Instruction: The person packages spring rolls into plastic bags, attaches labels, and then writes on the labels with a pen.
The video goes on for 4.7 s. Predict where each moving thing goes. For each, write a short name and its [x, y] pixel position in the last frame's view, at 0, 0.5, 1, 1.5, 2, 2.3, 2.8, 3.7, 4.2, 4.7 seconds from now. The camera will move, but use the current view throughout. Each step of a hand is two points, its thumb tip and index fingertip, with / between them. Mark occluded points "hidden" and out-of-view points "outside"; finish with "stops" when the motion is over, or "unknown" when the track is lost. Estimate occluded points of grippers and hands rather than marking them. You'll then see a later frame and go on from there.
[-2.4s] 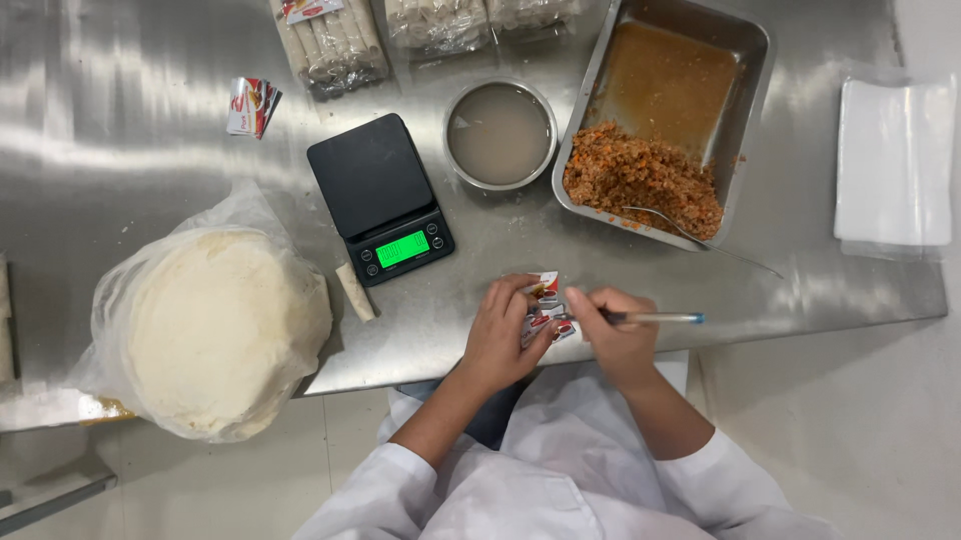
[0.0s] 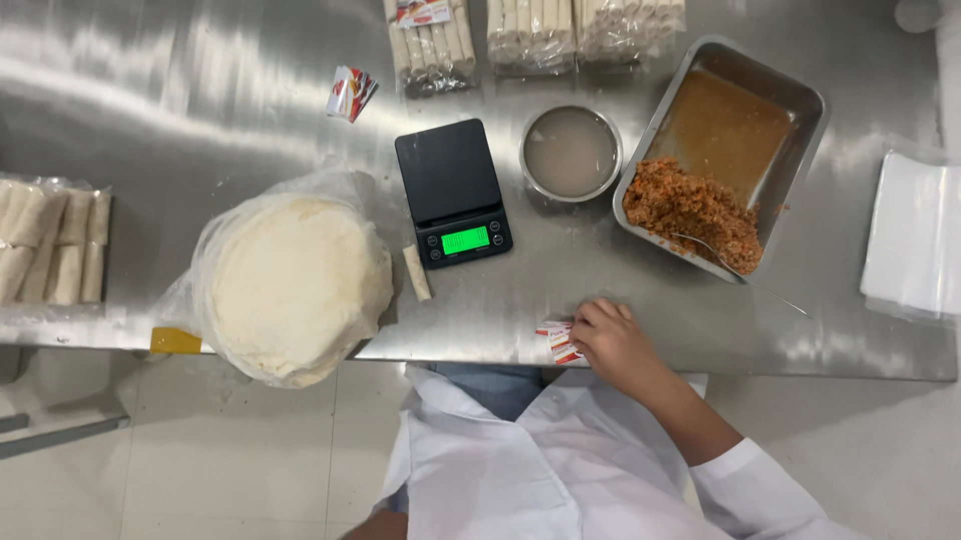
red and white label: hidden hidden [521, 83] [534, 86] [542, 38] [536, 25] [531, 0] outside [431, 27] [430, 30]
small bunch of red and white labels: [560, 342] [494, 273] [422, 165] [520, 57] [519, 50] [516, 51] [513, 44] outside [382, 5] [480, 69]
bag of spring rolls: [530, 30] [530, 30] [530, 30] outside outside outside outside outside [426, 18] [429, 13]
right hand: [578, 351]/[578, 353] [501, 293]/[499, 287] [523, 107]/[533, 104] [523, 97]/[523, 106] [534, 45]/[536, 53] [536, 31]/[538, 40] [544, 5]/[533, 23] [525, 25]/[525, 29] [451, 82]/[456, 72] [494, 55]/[505, 49]

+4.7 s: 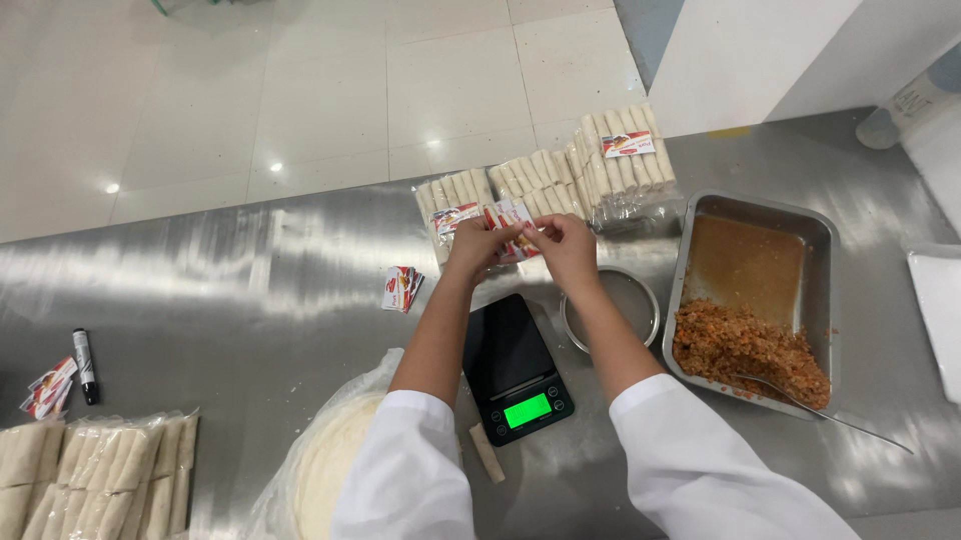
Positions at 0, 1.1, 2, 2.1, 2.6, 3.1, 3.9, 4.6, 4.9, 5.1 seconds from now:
red and white label: [509, 216] [566, 223] [544, 191] [547, 194] [506, 190] [459, 209] stops
small bunch of red and white labels: [510, 247] hidden hidden hidden hidden hidden [573, 245] [566, 207] [544, 195] [539, 194]
bag of spring rolls: [538, 187] [540, 188] [536, 183] [539, 186] [495, 201] [457, 212] stops
bag of spring rolls: hidden hidden hidden hidden [548, 195] [548, 195] [544, 191] [545, 186] [532, 188] [527, 186]
left hand: [529, 230]/[521, 230] [550, 245]/[543, 237] [540, 218]/[532, 228] [543, 218]/[532, 225] [491, 202]/[473, 208] [451, 205]/[459, 211] [557, 238]/[557, 238] [553, 227]/[551, 228] [551, 226]/[551, 224] [549, 232]/[548, 235]
right hand: [522, 236]/[529, 229] [557, 227]/[564, 229] [547, 200]/[544, 210] [557, 204]/[556, 209] [609, 219]/[598, 221] [513, 254]/[514, 247] [574, 263]/[581, 261] [555, 214]/[560, 214] [553, 210]/[538, 218] [542, 203]/[530, 212]

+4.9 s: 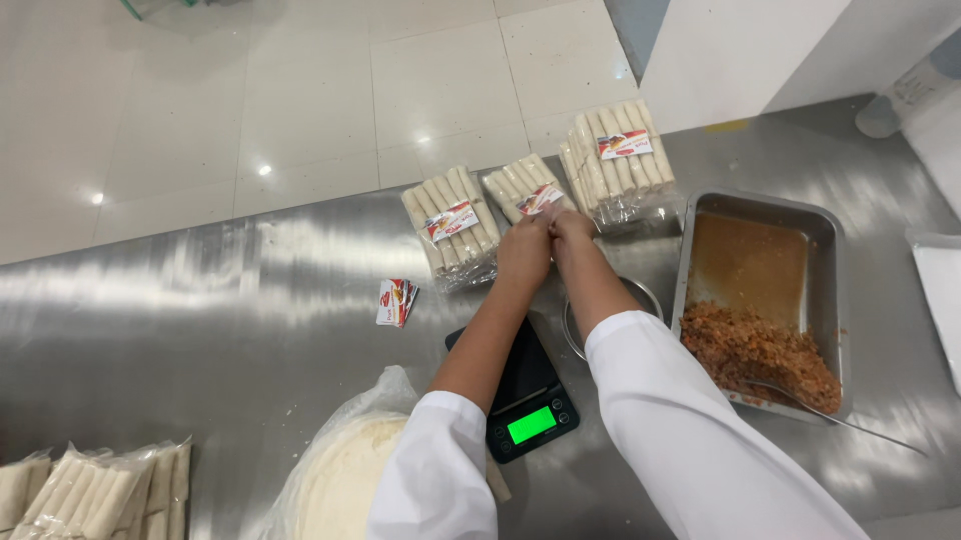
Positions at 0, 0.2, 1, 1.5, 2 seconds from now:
red and white label: [451, 220] [451, 220] [451, 220] [469, 211] [538, 179]
bag of spring rolls: [451, 222] [451, 222] [456, 226] [464, 213] [530, 183]
bag of spring rolls: hidden hidden hidden [479, 267] [544, 237]
left hand: [548, 233]/[548, 231] [546, 239]/[546, 243] [451, 219]/[427, 252] [467, 201]/[470, 222] [538, 170]/[501, 189]
right hand: [549, 214]/[534, 223] [537, 208]/[525, 217] [527, 238]/[520, 214] [511, 238]/[494, 201] [576, 157]/[580, 146]

